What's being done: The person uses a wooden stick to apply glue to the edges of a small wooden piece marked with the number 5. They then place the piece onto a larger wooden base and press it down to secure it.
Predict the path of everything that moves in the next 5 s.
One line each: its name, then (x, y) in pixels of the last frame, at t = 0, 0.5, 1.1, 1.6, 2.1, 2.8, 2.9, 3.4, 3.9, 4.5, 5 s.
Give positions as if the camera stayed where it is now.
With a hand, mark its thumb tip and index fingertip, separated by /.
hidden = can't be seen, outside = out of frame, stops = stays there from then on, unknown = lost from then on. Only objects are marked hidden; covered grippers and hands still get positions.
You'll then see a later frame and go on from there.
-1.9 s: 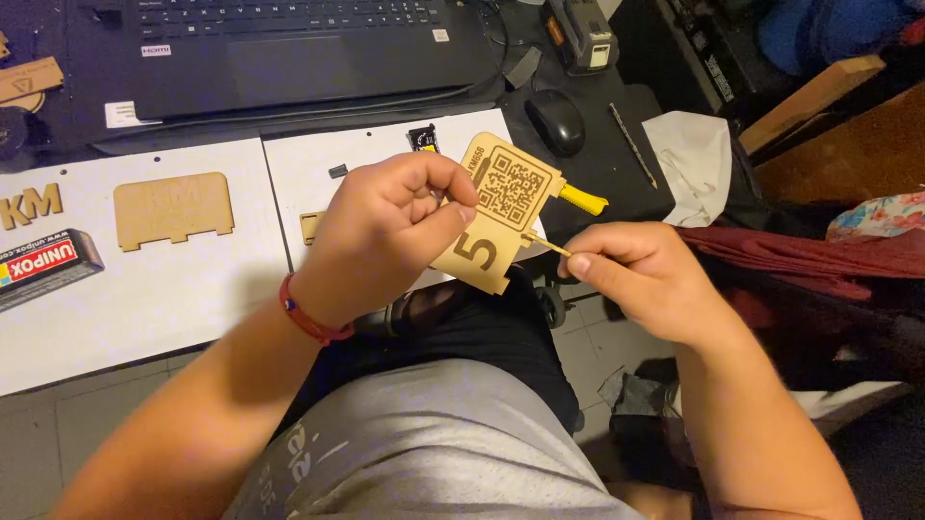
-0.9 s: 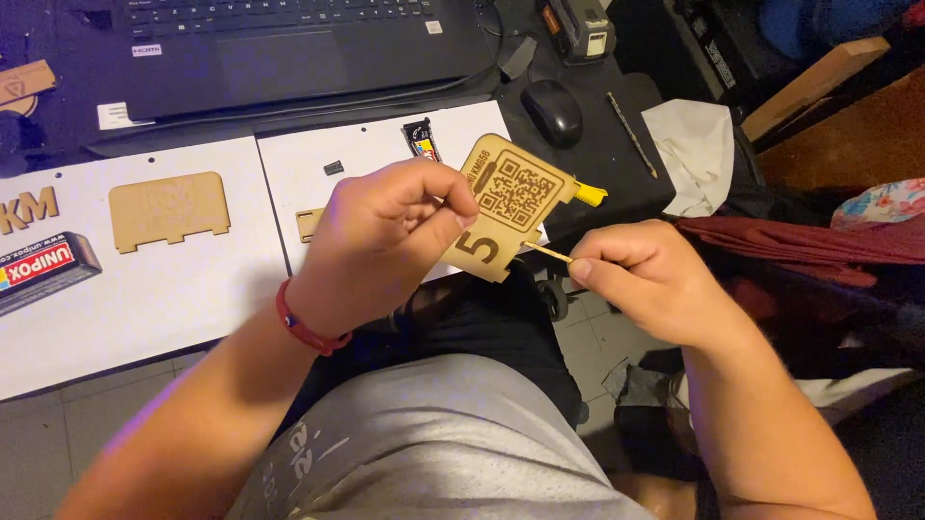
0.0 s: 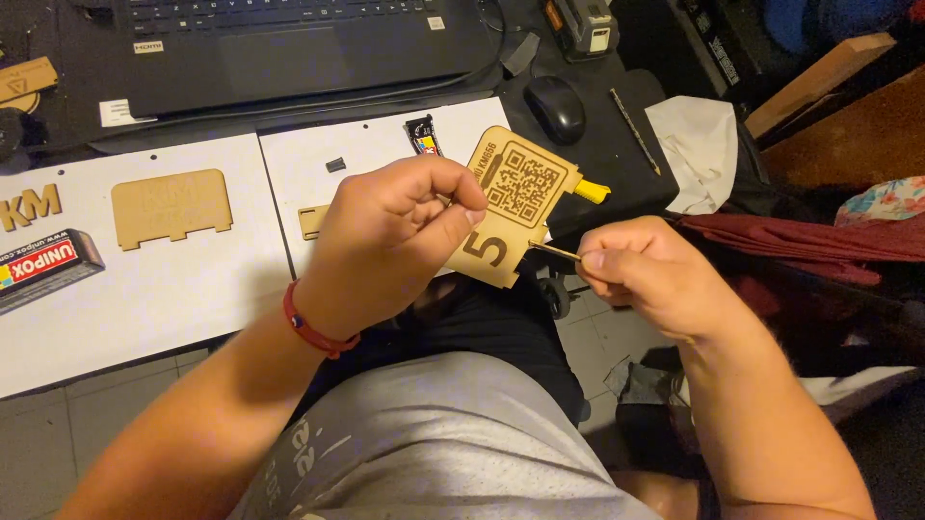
wooden plaque with number 5 and QR code: (507, 211) (507, 209) (500, 198) (459, 93) (490, 142) (501, 151) stops
thin wooden stick: (565, 254) (567, 252) (592, 244) (519, 220) (477, 225) (469, 201) (470, 202) (467, 204) (473, 210) (469, 211) (464, 218)
left hand: (474, 210)/(475, 217) (475, 208)/(476, 211) (467, 199)/(472, 206) (436, 95)/(442, 77) (467, 127)/(492, 125) (480, 127)/(505, 133) stops
right hand: (583, 261)/(611, 290) (588, 261)/(611, 290) (608, 255)/(618, 287) (522, 229)/(514, 215) (488, 233)/(484, 224) (478, 207)/(474, 197) (480, 210)/(474, 199) (480, 210)/(473, 202) (488, 220)/(480, 213) (486, 222)/(478, 215) (478, 229)/(471, 222)

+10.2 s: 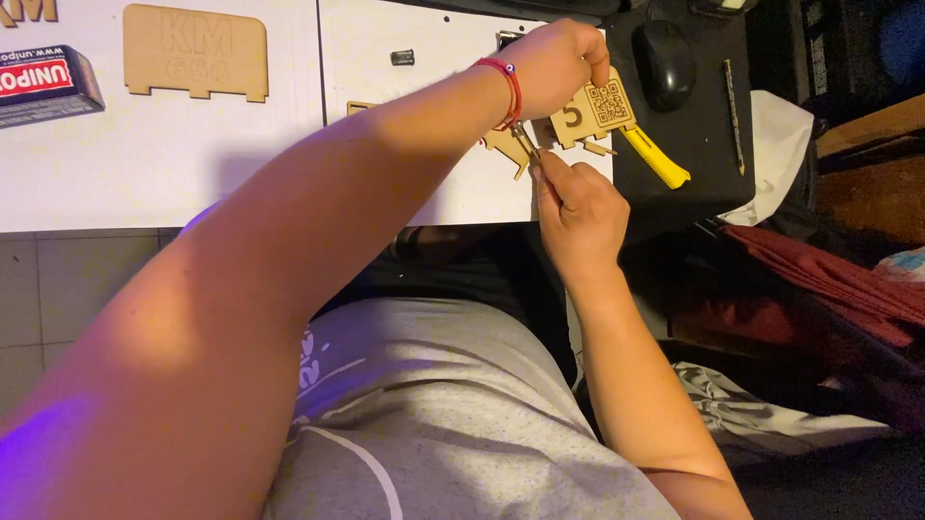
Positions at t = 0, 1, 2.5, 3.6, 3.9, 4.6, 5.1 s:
thin wooden stick: (532, 153) (530, 159) (528, 162) (533, 163) (535, 163) (561, 141) (536, 137)
right hand: (540, 171)/(540, 154) (539, 178)/(536, 168) (535, 181)/(532, 168) (542, 184)/(537, 170) (545, 185)/(539, 170) (581, 149)/(592, 170) (563, 150)/(575, 172)

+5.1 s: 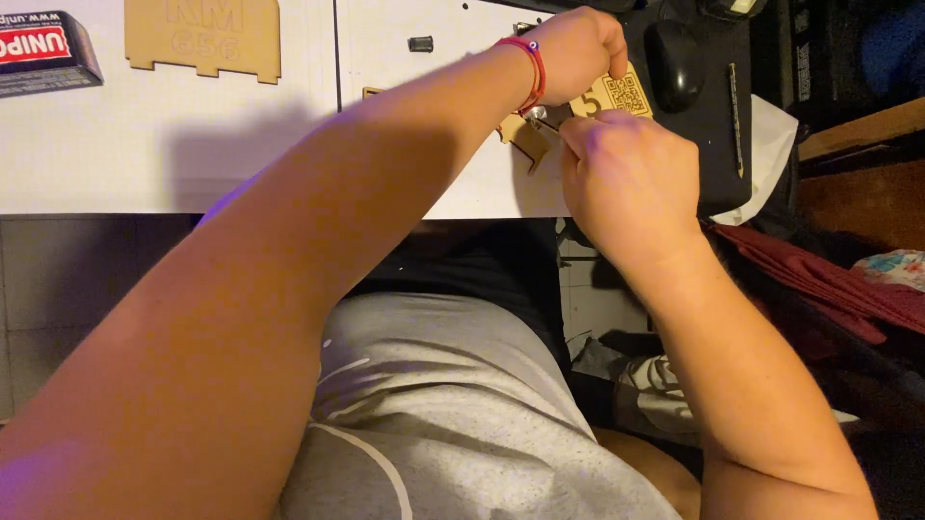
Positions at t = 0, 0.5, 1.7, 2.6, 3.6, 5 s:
thin wooden stick: (554, 129) (545, 138) (538, 153) (537, 154) (538, 154) (548, 151)
left hand: (580, 62)/(618, 81) (581, 64)/(620, 81) (598, 49)/(615, 73) stops
right hand: (580, 144)/(591, 165) (565, 158)/(580, 179) (545, 165)/(533, 167) (542, 170)/(531, 172) (543, 172)/(530, 175) (549, 166)/(541, 170)

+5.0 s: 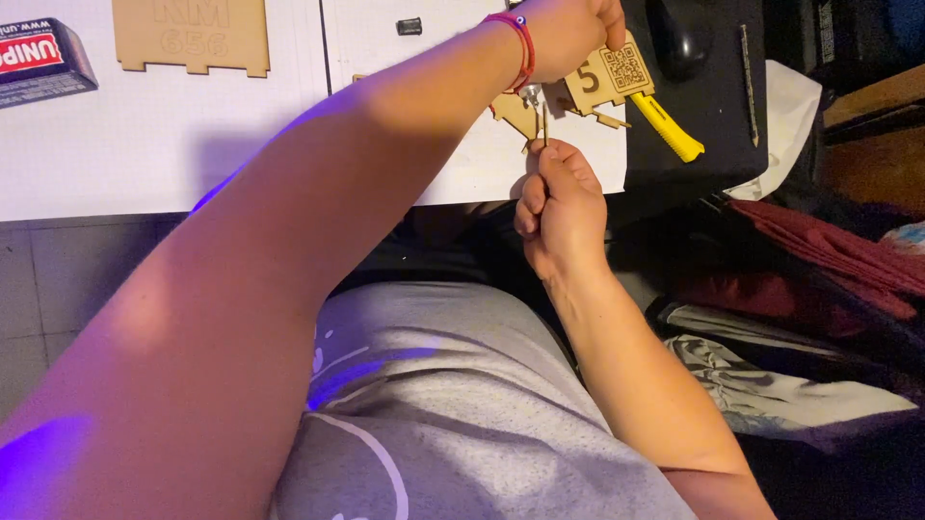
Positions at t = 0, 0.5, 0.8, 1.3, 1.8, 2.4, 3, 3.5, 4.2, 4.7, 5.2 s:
wooden plaque with number 5 and QR code: (606, 74) (608, 53) (623, 48) outside (578, 46) (581, 51) (594, 39) (665, 12) (704, 28) (711, 36) (724, 36)
thin wooden stick: (545, 133) (654, 154) (727, 140) (638, 151) (556, 139) (536, 115) (627, 111) (690, 116) (685, 144) (698, 157) (706, 167)
left hand: (593, 26)/(615, 46) (595, 25)/(621, 23) (619, 7)/(641, 14) outside (568, 20)/(589, 23) (569, 21)/(592, 27) (585, 9)/(608, 10) outside outside outside outside
right hand: (548, 148)/(539, 154) (646, 178)/(633, 180) (726, 167)/(715, 161) (648, 167)/(639, 158) (577, 153)/(562, 140) (556, 125)/(551, 115) (637, 128)/(623, 128) (704, 129)/(700, 116) (719, 150)/(713, 139) (738, 155)/(733, 152) (742, 168)/(741, 166)

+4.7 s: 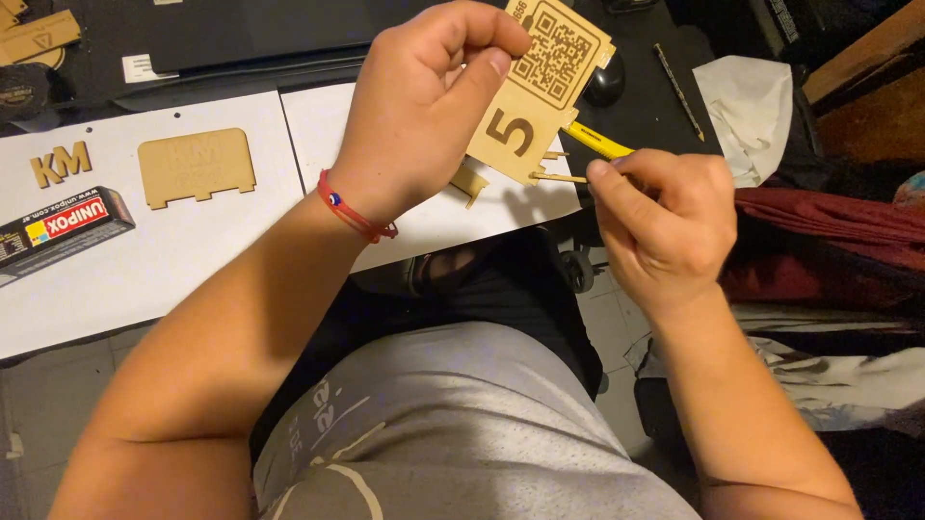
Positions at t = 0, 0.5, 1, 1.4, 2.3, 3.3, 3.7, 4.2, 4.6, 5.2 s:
wooden plaque with number 5 and QR code: (532, 94) (537, 93) (541, 93) (546, 98) (543, 95) (549, 104) (553, 103) (550, 107) stops
thin wooden stick: (571, 179) (582, 185) (580, 192) (584, 191) (598, 198) (589, 208) (606, 193) (585, 215) (592, 211) (584, 218)
left hand: (500, 56)/(524, 51) (503, 57)/(527, 52) (503, 55)/(528, 50) (511, 62)/(535, 55) (506, 60)/(531, 50) (511, 72)/(536, 59) (518, 72)/(537, 59) (512, 72)/(535, 61) (507, 71)/(530, 61) (510, 79)/(533, 64)
right hand: (604, 170)/(594, 169) (612, 179)/(606, 179) (600, 202)/(591, 199) (606, 188)/(607, 187) (629, 197)/(625, 203) (611, 213)/(607, 211) (633, 197)/(619, 203) (603, 218)/(598, 216) (616, 218)/(613, 218) (605, 224)/(599, 223)

